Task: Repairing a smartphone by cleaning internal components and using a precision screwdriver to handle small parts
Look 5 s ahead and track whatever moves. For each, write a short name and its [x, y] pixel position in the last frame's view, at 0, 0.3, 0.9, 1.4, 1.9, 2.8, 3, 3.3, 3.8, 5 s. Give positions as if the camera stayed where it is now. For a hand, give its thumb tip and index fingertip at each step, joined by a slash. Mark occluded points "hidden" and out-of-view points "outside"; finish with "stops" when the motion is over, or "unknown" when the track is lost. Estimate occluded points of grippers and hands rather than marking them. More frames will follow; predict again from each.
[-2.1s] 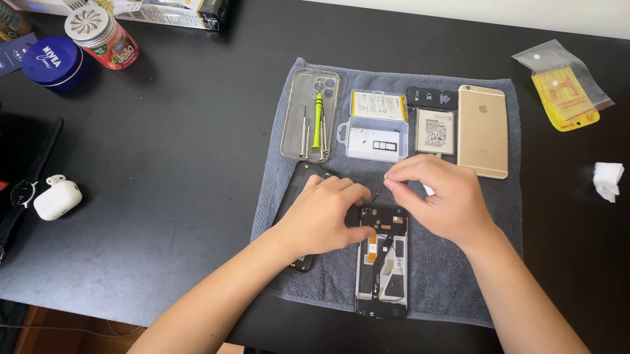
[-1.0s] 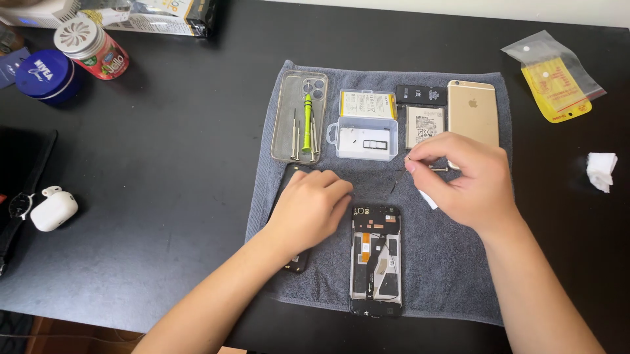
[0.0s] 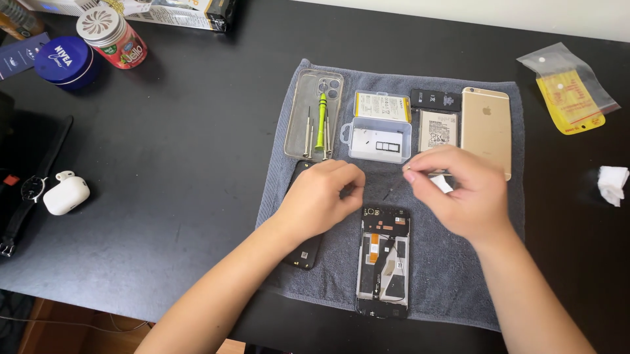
silver precision screwdriver: [397, 183] [394, 183] [405, 179] [407, 177] [383, 187] [377, 187] [376, 188] [377, 190] [374, 194] [371, 198]
left hand: [355, 191]/[357, 190] [371, 200]/[368, 196] [377, 202]/[374, 196] [378, 203]/[375, 196] [369, 207]/[377, 194] [365, 205]/[373, 194] [364, 205]/[372, 194] [362, 206]/[374, 190] [351, 198]/[355, 194] [360, 235]/[358, 209]
right hand: [409, 171]/[410, 173] [408, 171]/[413, 171] [421, 168]/[429, 166] [426, 162]/[436, 161] [389, 176]/[393, 178] [381, 178]/[382, 182] [380, 179]/[381, 184] [381, 179]/[382, 185] [382, 181]/[381, 186] [378, 185]/[376, 189]

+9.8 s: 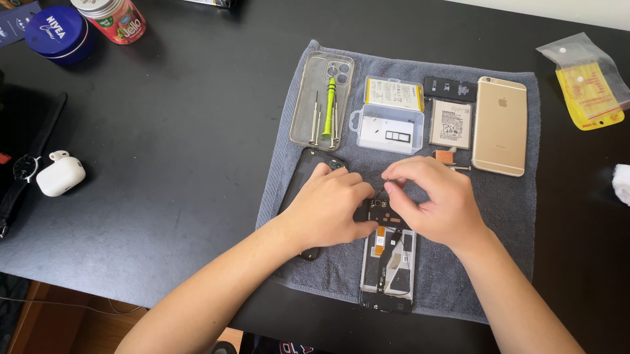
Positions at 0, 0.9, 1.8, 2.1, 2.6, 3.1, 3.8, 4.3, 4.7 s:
silver precision screwdriver: [382, 187] [382, 187] [381, 187] [381, 186] [383, 187] [453, 200] [484, 226] stops
left hand: [369, 226]/[366, 202] [369, 227]/[367, 202] [368, 227]/[366, 202] [369, 227]/[365, 203] [370, 227]/[366, 202] [376, 225]/[363, 204] [371, 118]/[370, 125] [364, 121]/[374, 131] [362, 118]/[373, 126]
right hand: [386, 179]/[387, 180] [387, 179]/[387, 179] [386, 178]/[386, 179] [386, 177]/[386, 180] [390, 176]/[388, 174] [467, 198]/[475, 190] [496, 223]/[508, 217] [496, 223]/[511, 219] [496, 223]/[515, 221]

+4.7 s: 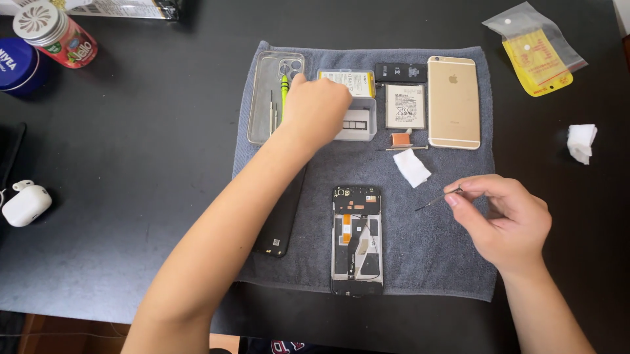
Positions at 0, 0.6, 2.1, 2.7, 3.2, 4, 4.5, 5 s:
silver precision screwdriver: [438, 200] [438, 200] [423, 209] [421, 208] [422, 208] [420, 188] [413, 179] [412, 183]
left hand: [321, 111]/[332, 117] [332, 109]/[341, 114] [332, 151]/[327, 152] [320, 165]/[309, 168] [309, 167]/[312, 174] [346, 186]/[344, 190] [366, 198]/[363, 197] [365, 199]/[366, 192]
right hand: [450, 196]/[466, 191] [450, 197]/[465, 192] [435, 208]/[446, 202] [432, 206]/[442, 199] [434, 206]/[444, 200] [428, 188]/[440, 179] [425, 174]/[444, 171] [424, 180]/[444, 175]

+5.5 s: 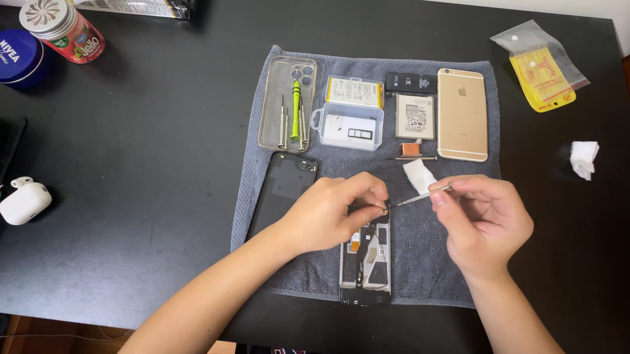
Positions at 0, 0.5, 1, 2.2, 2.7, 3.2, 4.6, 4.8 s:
silver precision screwdriver: [424, 195] [416, 191] [405, 188] [401, 186] stops
left hand: [378, 212]/[380, 199] [377, 204]/[386, 188] [382, 199]/[396, 183] [377, 198]/[387, 183] [369, 223]/[369, 208] [367, 224]/[368, 208] [351, 225]/[356, 206] [350, 224]/[350, 200]
right hand: [436, 193]/[457, 189] [424, 192]/[442, 188] [411, 182]/[418, 176] [407, 180]/[412, 175] [403, 183]/[406, 177] stops

